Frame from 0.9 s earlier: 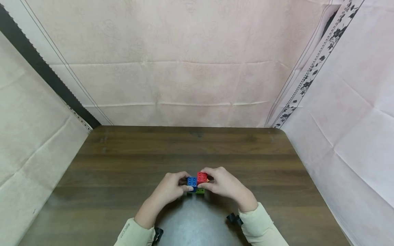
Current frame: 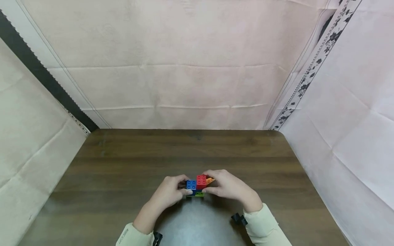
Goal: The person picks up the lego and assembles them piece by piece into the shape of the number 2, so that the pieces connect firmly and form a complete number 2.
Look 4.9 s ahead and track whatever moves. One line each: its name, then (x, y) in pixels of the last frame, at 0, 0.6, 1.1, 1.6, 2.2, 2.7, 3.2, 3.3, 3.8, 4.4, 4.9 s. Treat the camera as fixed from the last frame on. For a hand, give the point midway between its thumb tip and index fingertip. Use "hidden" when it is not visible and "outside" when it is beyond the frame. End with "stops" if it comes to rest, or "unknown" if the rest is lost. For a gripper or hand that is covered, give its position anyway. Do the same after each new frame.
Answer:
flat orange lego brick: (210, 180) (210, 180) (212, 178) (211, 177) (210, 177) (210, 176) (209, 172) (208, 171) (208, 170) stops
right hand: (200, 184) (205, 179) (208, 178) (209, 178) (209, 178) (209, 178) (209, 175) (209, 175) (208, 173) stops

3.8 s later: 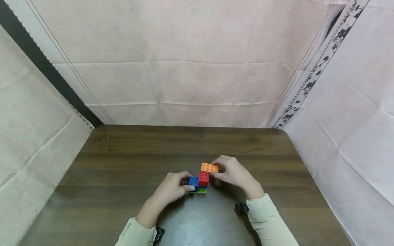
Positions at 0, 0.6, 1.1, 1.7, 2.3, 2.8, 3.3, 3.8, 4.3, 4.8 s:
flat orange lego brick: (210, 168) (209, 165) (209, 166) (208, 166) (203, 172) (202, 174) (201, 175) stops
right hand: (210, 171) (210, 169) (210, 169) (208, 170) (203, 174) (202, 176) (201, 177) stops

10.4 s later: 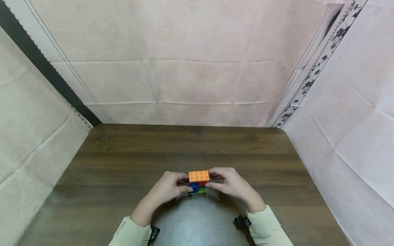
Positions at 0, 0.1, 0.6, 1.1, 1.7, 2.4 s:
red square lego brick: (203, 184) (202, 184) (202, 184) (202, 176) (201, 168) (199, 168)
flat orange lego brick: (199, 176) (198, 176) (198, 176) (197, 167) (197, 160) (195, 162)
left hand: (191, 184) (191, 184) (190, 184) (190, 179) (189, 174) (188, 173)
right hand: (204, 181) (204, 181) (203, 181) (203, 174) (203, 169) (201, 172)

